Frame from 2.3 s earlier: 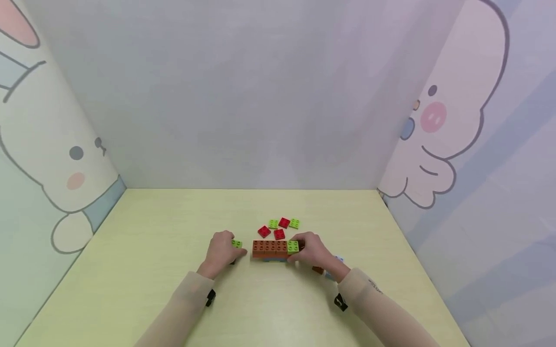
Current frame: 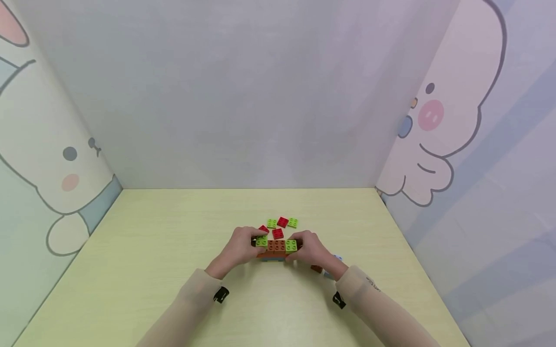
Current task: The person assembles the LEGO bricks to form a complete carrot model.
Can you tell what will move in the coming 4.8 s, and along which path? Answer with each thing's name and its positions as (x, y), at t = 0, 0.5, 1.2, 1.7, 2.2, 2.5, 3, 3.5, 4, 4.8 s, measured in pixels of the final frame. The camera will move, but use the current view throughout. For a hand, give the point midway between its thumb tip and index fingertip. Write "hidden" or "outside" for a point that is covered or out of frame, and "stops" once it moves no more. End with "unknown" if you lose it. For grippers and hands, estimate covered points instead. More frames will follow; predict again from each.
right hand: (285, 255) (285, 255) (285, 255) (285, 255) (285, 255) (285, 255) (285, 254) (285, 254) (285, 254) (303, 251)

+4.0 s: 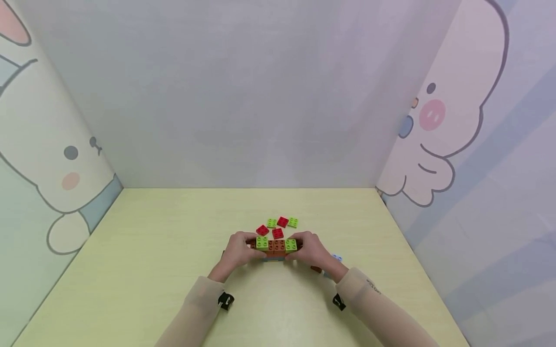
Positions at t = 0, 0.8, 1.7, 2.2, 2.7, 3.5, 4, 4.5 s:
light blue square brick: (338, 258) (338, 258) (338, 258) (338, 258) (337, 262) (323, 243) (305, 234) (292, 236)
right hand: (285, 253) (303, 251) (338, 259) (340, 265) (342, 265) (321, 246) (302, 239) (289, 240)

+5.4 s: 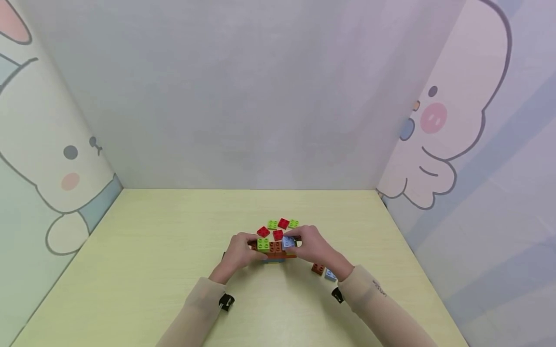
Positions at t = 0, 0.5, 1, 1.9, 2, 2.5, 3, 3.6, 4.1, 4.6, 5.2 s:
brown square brick: (318, 269) (318, 269) (318, 269) (318, 269) (318, 269) (318, 269) (318, 269) (318, 269) (318, 269) (322, 264) (314, 250)
right hand: (283, 246) (283, 246) (282, 248) (282, 249) (282, 250) (282, 251) (284, 250) (302, 255) (312, 266) (316, 277) (309, 259)

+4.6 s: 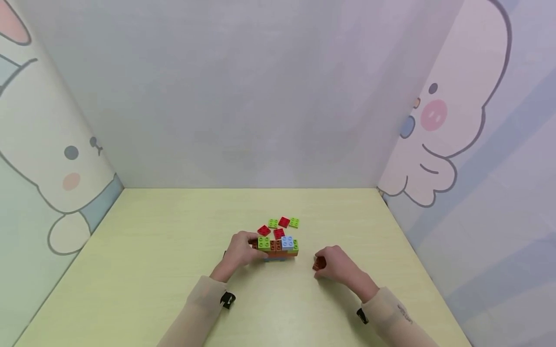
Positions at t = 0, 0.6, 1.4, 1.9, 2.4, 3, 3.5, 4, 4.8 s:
brown square brick: (321, 262) (313, 249) (291, 231) (279, 234) (276, 237) (276, 240) stops
right hand: (316, 275) (309, 258) (287, 237) (275, 239) (271, 243) (270, 247) stops

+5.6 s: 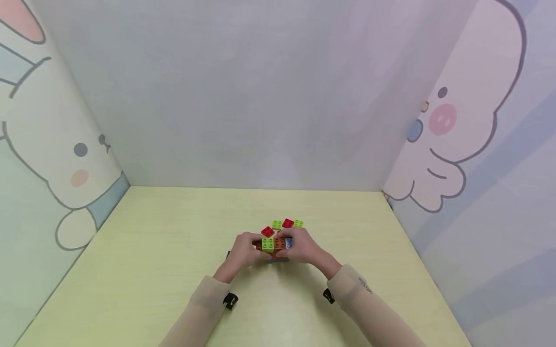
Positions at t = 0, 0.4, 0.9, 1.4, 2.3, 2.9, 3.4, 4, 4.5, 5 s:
dark blue square brick: (228, 254) (228, 254) (228, 254) (228, 254) (238, 254) (259, 235) (277, 238) stops
left hand: (270, 253) (270, 253) (269, 251) (242, 256) (239, 257) (262, 240) (279, 243) stops

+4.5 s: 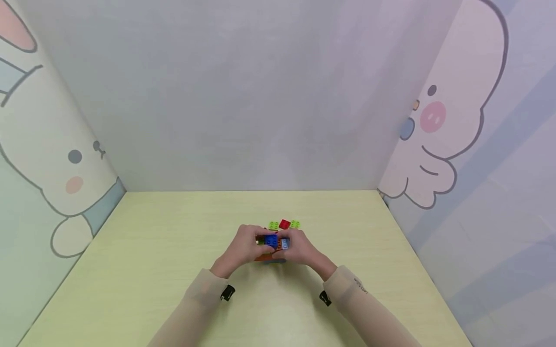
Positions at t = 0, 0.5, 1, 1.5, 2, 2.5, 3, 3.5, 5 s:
light blue square brick: hidden hidden hidden hidden hidden hidden (332, 277) (332, 277) (302, 241)
left hand: (275, 245) (275, 246) (275, 245) (275, 246) (275, 246) (269, 253) stops
right hand: (271, 250) (272, 251) (272, 250) (272, 250) (272, 250) (274, 253) (287, 254) (324, 268) (298, 246)

